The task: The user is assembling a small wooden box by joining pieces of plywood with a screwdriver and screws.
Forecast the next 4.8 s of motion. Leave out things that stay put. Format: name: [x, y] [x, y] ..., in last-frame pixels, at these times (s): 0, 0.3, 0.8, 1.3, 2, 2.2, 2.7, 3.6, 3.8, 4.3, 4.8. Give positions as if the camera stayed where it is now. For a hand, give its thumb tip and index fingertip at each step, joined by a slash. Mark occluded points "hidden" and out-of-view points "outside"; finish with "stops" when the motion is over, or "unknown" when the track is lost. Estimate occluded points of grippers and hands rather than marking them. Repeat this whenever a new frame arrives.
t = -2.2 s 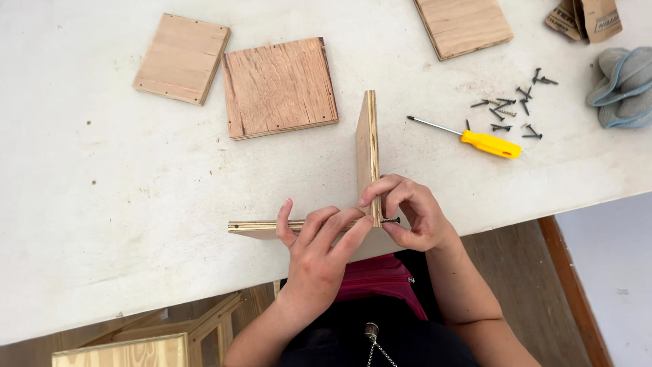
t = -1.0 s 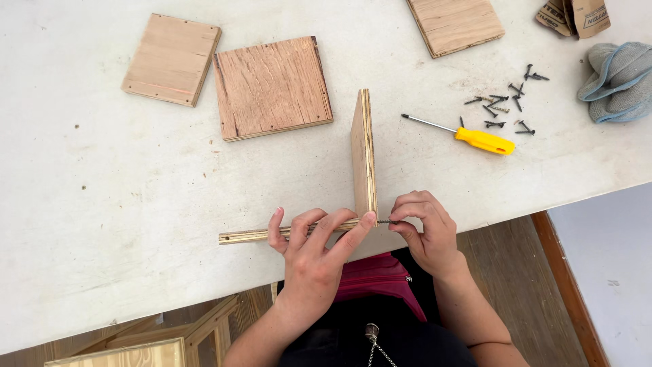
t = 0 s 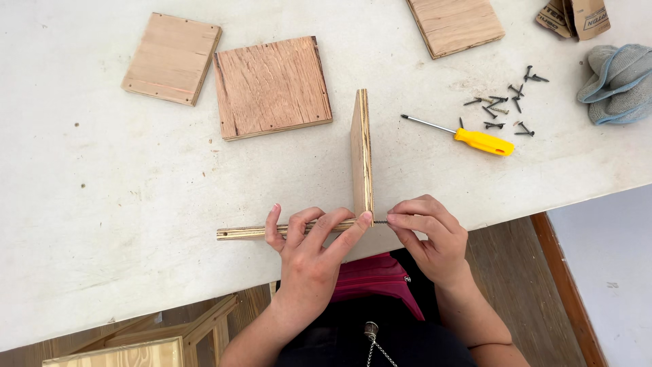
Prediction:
light plywood panel with edge hole: [286, 231] [286, 231] [286, 231] [285, 231] [284, 232] [285, 231] [292, 215] [297, 225] stops
light plywood side panel: [361, 155] [360, 155] [361, 156] [359, 159] [358, 160] [369, 159] [374, 159] [364, 156] stops
left hand: [341, 221]/[367, 217] [337, 222]/[366, 216] [343, 222]/[366, 218] [339, 220]/[365, 216] [340, 218]/[364, 216] [340, 218]/[366, 213] [357, 215]/[358, 216] [341, 215]/[369, 210] [342, 217]/[373, 209] [344, 218]/[372, 208] [342, 212]/[369, 209]
right hand: [392, 218]/[391, 219] [389, 222]/[385, 218] [380, 244]/[384, 223] [387, 238]/[383, 228] [391, 226]/[381, 221] [382, 241]/[379, 221] [393, 223]/[385, 222] [386, 220]/[379, 217] stops

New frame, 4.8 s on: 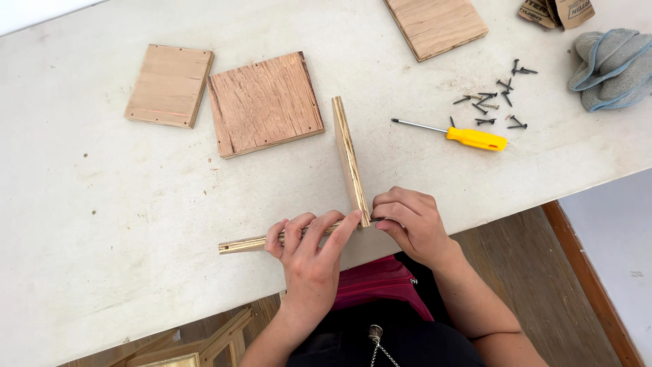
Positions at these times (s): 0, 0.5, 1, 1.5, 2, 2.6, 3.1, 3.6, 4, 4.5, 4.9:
light plywood side panel: [349, 162] [352, 161] [350, 161] [350, 161] [348, 162] [353, 161] [342, 165] [343, 164] [347, 163] [366, 159] [349, 160]
left hand: [331, 219]/[357, 214] [338, 216]/[357, 216] [348, 221]/[352, 210] [338, 218]/[362, 208] [347, 222]/[347, 222] [343, 219]/[347, 223] [349, 224]/[351, 214] [355, 223]/[353, 217] [361, 226]/[352, 214] [353, 224]/[345, 215] [350, 222]/[346, 219]
right hand: [377, 222]/[375, 217] [374, 221]/[374, 216] [377, 223]/[377, 220] [373, 224]/[376, 213] [378, 216]/[391, 225] [376, 223]/[381, 217] [377, 218]/[388, 230] [382, 221]/[379, 214] [384, 215]/[383, 227] [381, 225]/[376, 236] [376, 225]/[374, 221]

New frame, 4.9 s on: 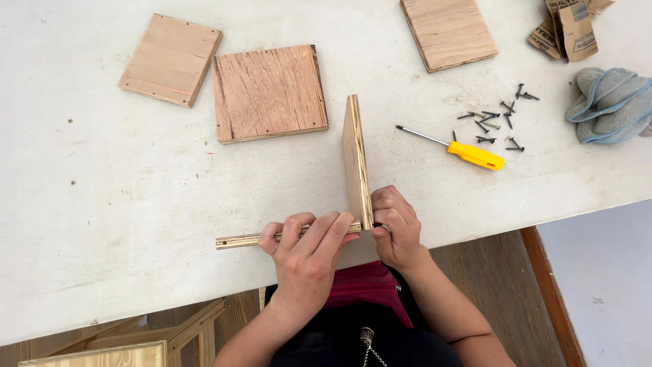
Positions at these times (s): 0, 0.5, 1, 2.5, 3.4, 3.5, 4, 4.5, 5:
yellow-handled screwdriver: [452, 147] [452, 147] [452, 147] [452, 147] [456, 146] [455, 145] [462, 207] stops
left hand: [353, 224]/[348, 220] [355, 229]/[349, 220] [359, 229]/[351, 219] [360, 229]/[352, 221] [388, 233]/[356, 214] [387, 229]/[355, 209] [379, 222]/[348, 222] [368, 216]/[349, 219] [379, 224]/[349, 217]
right hand: [378, 229]/[374, 225] [383, 222]/[383, 228] [382, 226]/[376, 218] [382, 224]/[378, 217] [452, 160]/[461, 136] [460, 153]/[467, 139] [465, 210]/[472, 199] stops

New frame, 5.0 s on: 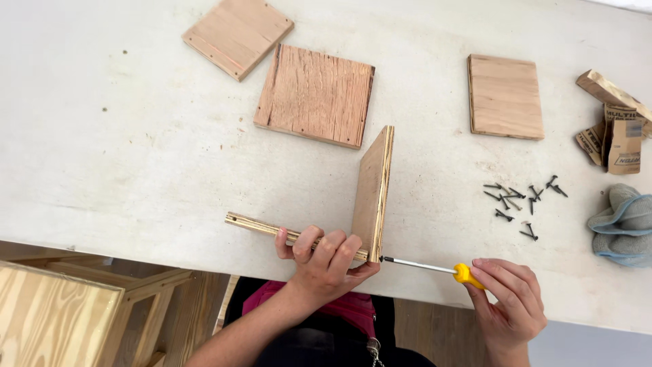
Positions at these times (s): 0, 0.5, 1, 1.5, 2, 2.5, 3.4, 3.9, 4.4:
yellow-handled screwdriver: [459, 272] [460, 276] [462, 276] [460, 281] [465, 279] [466, 280] [469, 290] [458, 290] [463, 286]
left hand: [380, 262]/[352, 243] [377, 256]/[353, 245] [380, 259]/[353, 243] [373, 251]/[354, 243] [372, 252]/[357, 245] [350, 237]/[350, 244] [348, 237]/[348, 250] [350, 235]/[352, 246] [368, 253]/[346, 254]
right hand: [465, 273]/[475, 271] [466, 276]/[477, 274] [479, 279]/[487, 282] [477, 290]/[490, 290] [513, 294]/[514, 280] [491, 295]/[512, 290] [484, 305]/[511, 290] [484, 294]/[460, 292] [465, 306]/[483, 284]

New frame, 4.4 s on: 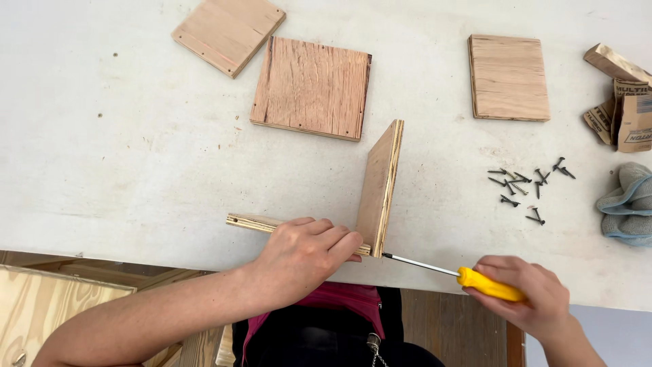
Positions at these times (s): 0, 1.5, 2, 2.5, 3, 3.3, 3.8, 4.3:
left hand: [364, 247]/[342, 249] [357, 248]/[343, 239] [356, 237]/[340, 245] [359, 244]/[340, 242] [356, 255]/[339, 238] stops
right hand: [465, 293]/[483, 271] [468, 268]/[482, 262] [463, 269]/[462, 280] [466, 285]/[480, 270] [459, 294]/[471, 258] [463, 276]/[475, 263] [464, 279]/[478, 262] [470, 273]/[463, 266]

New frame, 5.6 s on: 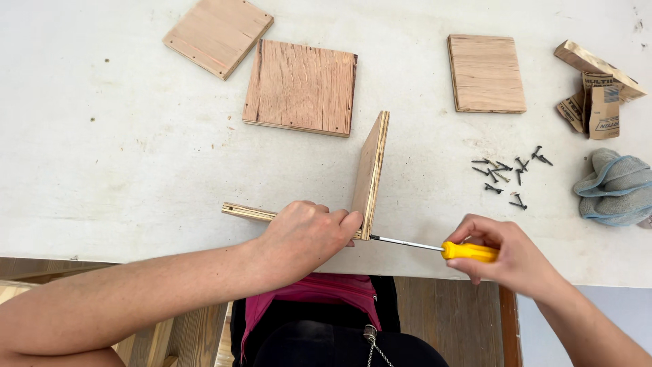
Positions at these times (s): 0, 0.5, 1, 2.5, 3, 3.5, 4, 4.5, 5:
light plywood panel with edge hole: [291, 221] [290, 220] [291, 222] [298, 223] [303, 188] [301, 176] [303, 182] [306, 189] [308, 192]
light plywood side panel: [371, 173] [371, 173] [371, 174] [371, 170] [392, 209] [373, 204] [373, 204] [382, 207] [386, 211]
yellow-handled screwdriver: [446, 250] [455, 251] [445, 253] [454, 198] stops
left hand: [349, 242]/[333, 234] [351, 243]/[333, 233] [352, 233]/[333, 234] [275, 232]/[279, 218] [251, 163]/[265, 163] [251, 151]/[266, 150] [268, 167]/[275, 159] [247, 168]/[272, 163] [303, 236]/[328, 225]
right hand: [450, 266]/[452, 253] [463, 251]/[464, 243] [452, 261]/[440, 261] [344, 265]/[363, 219] [353, 252]/[395, 214] [353, 252]/[383, 215] [351, 251]/[378, 221] [360, 254]/[391, 226] [360, 258]/[395, 232]

